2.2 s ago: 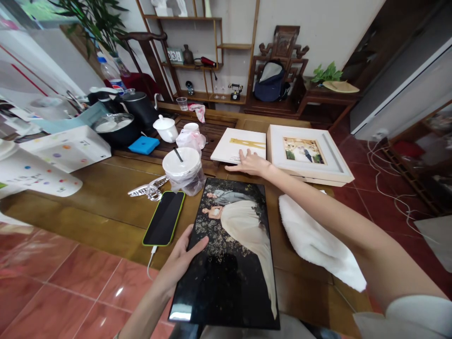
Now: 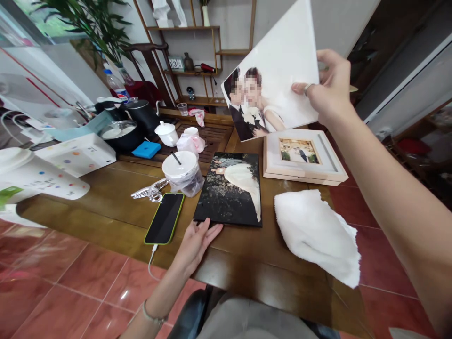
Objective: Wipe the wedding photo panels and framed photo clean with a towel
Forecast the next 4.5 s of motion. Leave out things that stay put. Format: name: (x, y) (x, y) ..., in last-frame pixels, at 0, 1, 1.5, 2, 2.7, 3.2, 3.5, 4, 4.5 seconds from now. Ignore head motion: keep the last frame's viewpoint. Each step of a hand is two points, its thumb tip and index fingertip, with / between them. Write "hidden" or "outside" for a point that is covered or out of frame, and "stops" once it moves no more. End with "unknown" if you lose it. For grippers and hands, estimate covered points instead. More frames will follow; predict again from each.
black wedding photo panel: (231, 186) (237, 158) (236, 160) (236, 158) (241, 162) (246, 165) stops
white wedding photo panel: (272, 83) (273, 95) (269, 104) (270, 106) (260, 119) (247, 130) (235, 131) (234, 143) (239, 145)
left hand: (212, 220)/(205, 221) (234, 176)/(226, 174) (236, 172)/(227, 168) (237, 170)/(229, 165) (235, 139)/(240, 136) (236, 140)/(241, 133) (230, 139)/(233, 133) (234, 148)/(235, 143) (242, 150)/(240, 148)
right hand: (290, 84)/(301, 59) (290, 96)/(301, 81) (290, 106)/(295, 88) (288, 106)/(291, 88) (286, 101)/(282, 95) (280, 108)/(283, 99) (297, 110)/(298, 102) (282, 180)/(278, 163) (285, 176)/(276, 163)

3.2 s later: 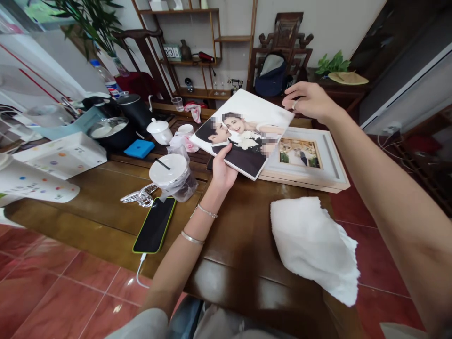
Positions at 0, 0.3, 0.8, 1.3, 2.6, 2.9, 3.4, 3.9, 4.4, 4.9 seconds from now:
white wedding photo panel: (243, 132) (230, 133) (230, 145) (234, 147) stops
framed wedding photo with golden arch: (299, 153) (299, 153) (299, 153) (299, 153) (299, 153) (300, 154) (323, 143) (285, 182) (233, 238) (223, 243)
white towel: (314, 243) (314, 243) (314, 243) (314, 243) (314, 243) (314, 243) (314, 243) (314, 243) (329, 253) (325, 255)
left hand: (230, 144)/(235, 136) (225, 142)/(229, 134) (229, 151)/(231, 145) (238, 152)/(236, 150) (261, 156)/(253, 171) (274, 154)/(262, 154) (284, 144)/(276, 141) (252, 190)/(243, 171) (199, 252)/(192, 233) (193, 253)/(188, 238)
right hand: (281, 107)/(285, 96) (299, 110)/(300, 101) (280, 186)/(277, 167) (284, 182)/(275, 167) (342, 161)/(350, 155) (333, 168)/(338, 171) (369, 171)/(371, 169) (370, 248)/(368, 252) (358, 287)/(375, 302) (316, 306)/(312, 300)

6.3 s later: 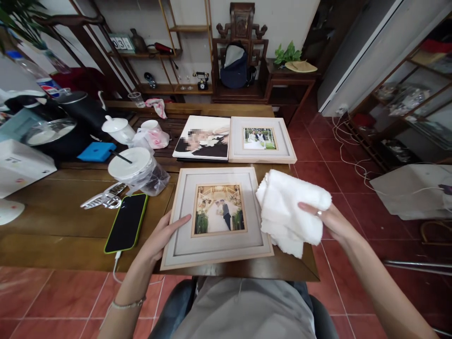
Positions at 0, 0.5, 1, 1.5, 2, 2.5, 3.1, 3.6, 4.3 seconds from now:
framed wedding photo with golden arch: (219, 210) (221, 209) (230, 203) (235, 199) stops
white towel: (291, 209) (339, 194) (296, 184) (278, 195) (293, 185) (273, 175) (275, 180) (265, 220) (272, 191)
left hand: (192, 215)/(190, 209) (192, 213)/(190, 209) (196, 201)/(194, 198) (202, 200)/(214, 187) (205, 198)/(211, 180) (207, 198)/(212, 180) (205, 195)/(214, 178) (207, 195)/(212, 177) (210, 195)/(214, 178)
right hand: (304, 203)/(304, 193) (332, 203)/(343, 183) (298, 205)/(293, 184) (277, 222)/(268, 196) (291, 198)/(298, 176) (264, 198)/(261, 200) (260, 202)/(259, 202) (272, 254)/(261, 255) (261, 222)/(258, 223)

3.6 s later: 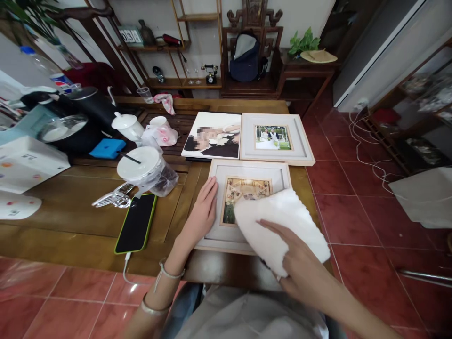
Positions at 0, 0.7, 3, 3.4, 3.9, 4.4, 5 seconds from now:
white towel: (279, 229) (287, 196) (275, 222) (281, 170) (258, 232) (273, 170) (266, 230)
right hand: (288, 269)/(275, 268) (274, 230)/(270, 231) (293, 235)/(268, 219) (275, 193)/(267, 194) (262, 264)/(259, 272) (262, 192)/(257, 191) (274, 243)/(269, 245)

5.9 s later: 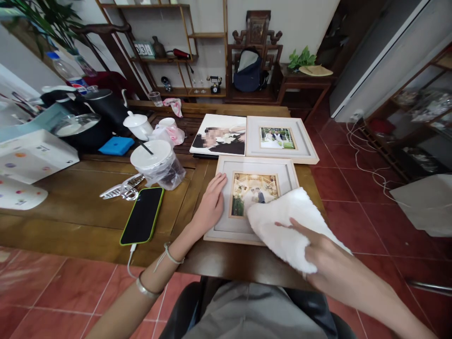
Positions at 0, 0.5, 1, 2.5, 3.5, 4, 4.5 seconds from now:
white towel: (291, 226) (261, 166) hidden (309, 158) (318, 159) (289, 194) (296, 201)
right hand: (310, 259)/(295, 263) (253, 188)/(246, 188) unknown

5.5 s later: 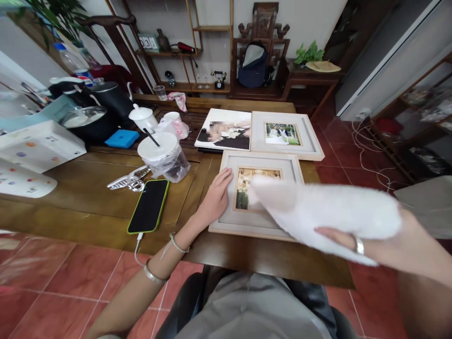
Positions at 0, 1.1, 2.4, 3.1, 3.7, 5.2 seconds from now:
white towel: (327, 217) (283, 199) hidden (288, 162) (295, 162) (291, 224)
right hand: (329, 212)/(324, 209) (295, 205)/(309, 218) unknown

